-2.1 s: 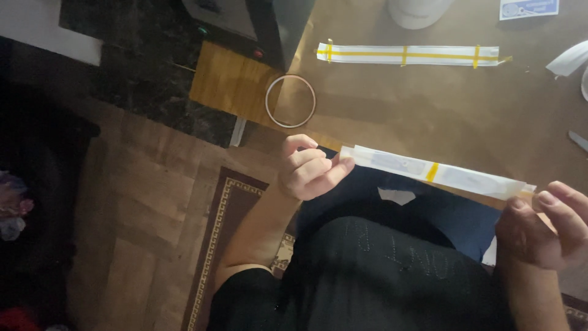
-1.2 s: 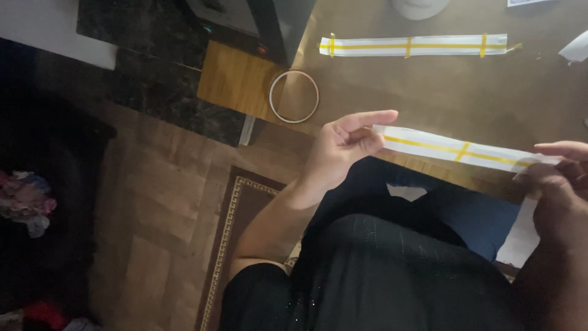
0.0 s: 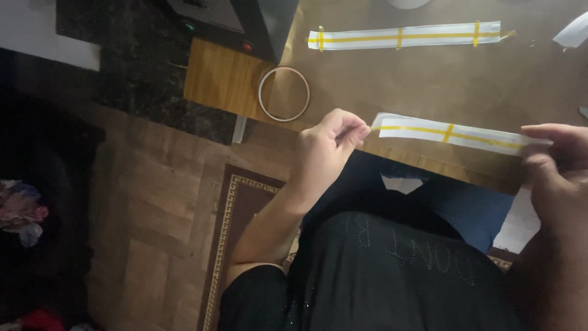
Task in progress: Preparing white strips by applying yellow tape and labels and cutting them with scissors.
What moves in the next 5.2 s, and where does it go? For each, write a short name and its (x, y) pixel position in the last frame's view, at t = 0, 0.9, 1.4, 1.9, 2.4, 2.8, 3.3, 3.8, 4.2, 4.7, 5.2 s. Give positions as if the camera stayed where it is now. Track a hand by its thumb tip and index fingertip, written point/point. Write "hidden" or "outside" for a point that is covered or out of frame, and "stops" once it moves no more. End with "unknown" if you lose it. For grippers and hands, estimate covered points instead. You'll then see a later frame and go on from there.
printed label strip with yellow tape: (448, 133) (427, 134) (450, 120) (463, 126) (467, 152) (455, 158) (457, 123) (455, 119) (447, 122) (438, 111) (451, 109)
plain white ribbon strip: hidden hidden (432, 150) (442, 144) (445, 148) (448, 151) (451, 155) hidden hidden hidden hidden
left hand: (367, 130)/(361, 131) (389, 130)/(385, 126) (364, 128)/(358, 86) (442, 162)/(433, 119) (450, 167)/(451, 154) (435, 173)/(448, 154) (476, 171)/(446, 119) (436, 126)/(452, 123) (433, 117)/(445, 124) (434, 119)/(418, 143) (437, 121)/(439, 128)
right hand: (533, 158)/(532, 132) (397, 151)/(416, 115) (454, 126)/(460, 127) (482, 127)/(482, 130) outside (479, 176)/(472, 158) (468, 137)/(479, 133) (484, 135)/(473, 139) (467, 133)/(470, 134) (443, 117)/(451, 112) (456, 107)/(453, 129)

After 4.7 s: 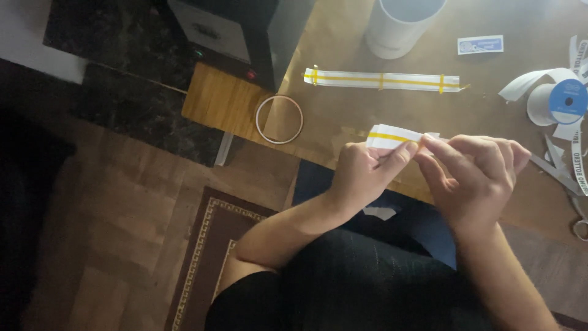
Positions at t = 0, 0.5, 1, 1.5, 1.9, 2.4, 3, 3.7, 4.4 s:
printed label strip with yellow tape: (415, 141) (425, 141) (422, 137) (418, 138) (412, 143) (411, 149) (418, 154) stops
left hand: (412, 147)/(398, 167) (415, 149)/(416, 156) (413, 145)/(421, 140) (409, 147)/(406, 156) (406, 151)/(396, 165) (408, 154)/(387, 175) (409, 159)/(397, 176) (410, 161)/(408, 170) (410, 160)/(416, 163)
right hand: (419, 147)/(425, 142) (429, 139)/(428, 157) (422, 142)/(424, 148) (426, 134)/(428, 139) (428, 134)/(423, 147) (421, 140)/(426, 155) (420, 158)/(425, 161) (422, 159)/(426, 169) (420, 161)/(424, 168)

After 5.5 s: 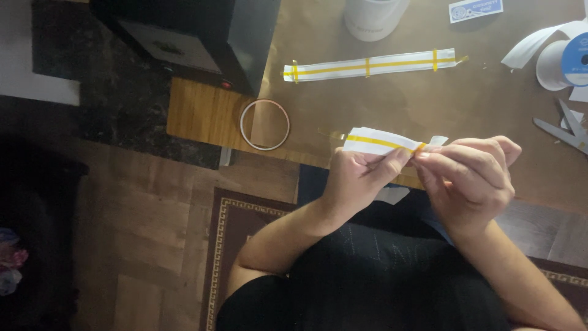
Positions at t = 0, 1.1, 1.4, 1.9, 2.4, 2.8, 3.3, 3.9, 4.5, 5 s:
printed label strip with yellow tape: (415, 148) (424, 144) (424, 156) (422, 157) (440, 158) (424, 173) (418, 165) (407, 155) (404, 157) (403, 162)
plain white ribbon strip: hidden hidden hidden hidden (440, 161) (423, 170) (415, 161) (403, 153) (395, 158) (394, 164)
left hand: (405, 152)/(414, 154) (418, 168)/(417, 147) (414, 159)/(409, 154) (420, 168)/(417, 167) (411, 175)/(397, 176) (409, 153)/(405, 166) (401, 155)/(405, 168) (396, 155)/(400, 169) (403, 169)/(391, 181) (402, 172)/(393, 180)
right hand: (414, 153)/(421, 161) (435, 173)/(435, 171) (451, 165)/(454, 161) (444, 158)/(443, 156) (433, 175)/(432, 167) (421, 182)/(416, 177) (422, 175)/(423, 158) (424, 159)/(428, 161) (408, 162)/(412, 167) (406, 160)/(413, 173)

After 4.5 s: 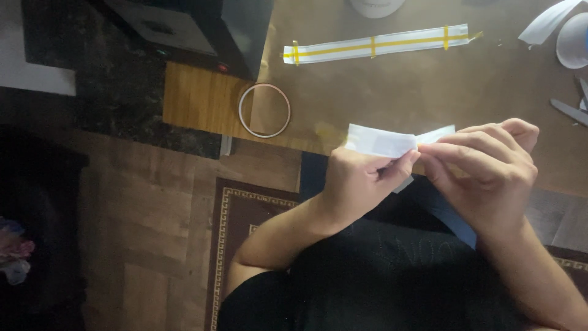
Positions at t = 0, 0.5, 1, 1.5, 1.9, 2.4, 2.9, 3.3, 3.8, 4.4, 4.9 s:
printed label strip with yellow tape: (414, 143) (413, 147) (414, 146) (411, 147) (419, 153) (418, 164) (416, 147) stops
plain white ribbon strip: (404, 143) (404, 150) (405, 148) (403, 146) (413, 151) (412, 159) (400, 142) stops
left hand: (413, 155)/(399, 168) (412, 158)/(402, 167) (412, 157)/(402, 168) (410, 157)/(403, 164) (407, 157)/(391, 175) (405, 165)/(403, 165) (412, 149)/(410, 147) (413, 150)/(414, 146) (409, 150)/(413, 144) (409, 148)/(405, 159) (410, 150)/(411, 151)
right hand: (418, 147)/(422, 153) (416, 145)/(424, 159) (420, 147)/(425, 160) (422, 146)/(427, 160) (435, 155)/(443, 160) (423, 166)/(437, 141) (422, 147)/(431, 154) (419, 144)/(423, 152) (419, 150)/(425, 156) (422, 149)/(433, 154) (423, 135)/(428, 153)

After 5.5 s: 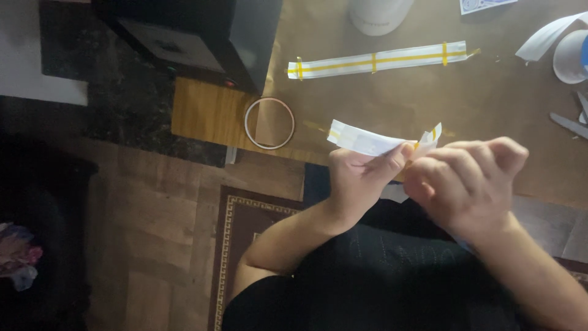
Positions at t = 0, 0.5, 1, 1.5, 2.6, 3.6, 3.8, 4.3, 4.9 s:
printed label strip with yellow tape: (413, 146) (416, 138) (415, 133) (419, 132) (416, 146) (498, 127) (497, 127) (535, 131) (495, 144)
plain white ribbon strip: (395, 143) (410, 138) (407, 134) (407, 137) (419, 149) (425, 119) (438, 110) (405, 107) (408, 114)
left hand: (406, 148)/(401, 161) (406, 142)/(406, 140) (406, 142)/(407, 146) (409, 147)/(415, 137) (403, 151)/(406, 148) (369, 136)/(380, 94) (389, 133)/(421, 117) (373, 117)/(400, 102) (485, 143)/(487, 136)
right hand: (419, 155)/(421, 174) (409, 175)/(412, 179) (430, 132)/(423, 147) (422, 142)/(429, 141) (452, 133)/(453, 133) (534, 110)/(531, 119) (542, 106)/(538, 119) (587, 116)/(581, 121) (532, 133)/(532, 135)

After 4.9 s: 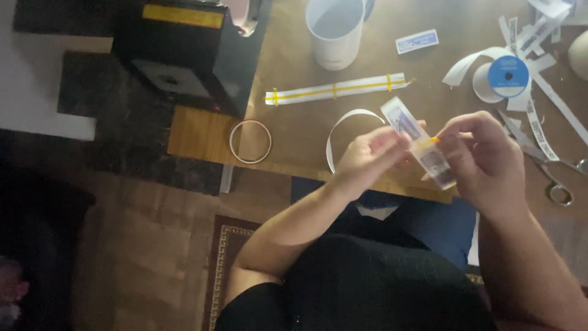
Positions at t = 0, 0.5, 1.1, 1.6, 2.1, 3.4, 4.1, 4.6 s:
printed label strip with yellow tape: (420, 145) (405, 146) (406, 151) (401, 161) (398, 172) (386, 146) (400, 151) (410, 152)
left hand: (406, 142)/(418, 141) (398, 136)/(403, 136) (406, 157)/(402, 148) (402, 157)/(400, 156) (392, 169)/(391, 168) (390, 164)/(385, 132) (402, 168)/(393, 148) (415, 167)/(408, 144)
right hand: (444, 135)/(447, 138) (446, 143)/(441, 144) (422, 146)/(421, 149) (413, 147)/(409, 155) (418, 162)/(406, 159) (420, 194)/(420, 191) (419, 142)/(417, 141) (409, 144)/(399, 143)

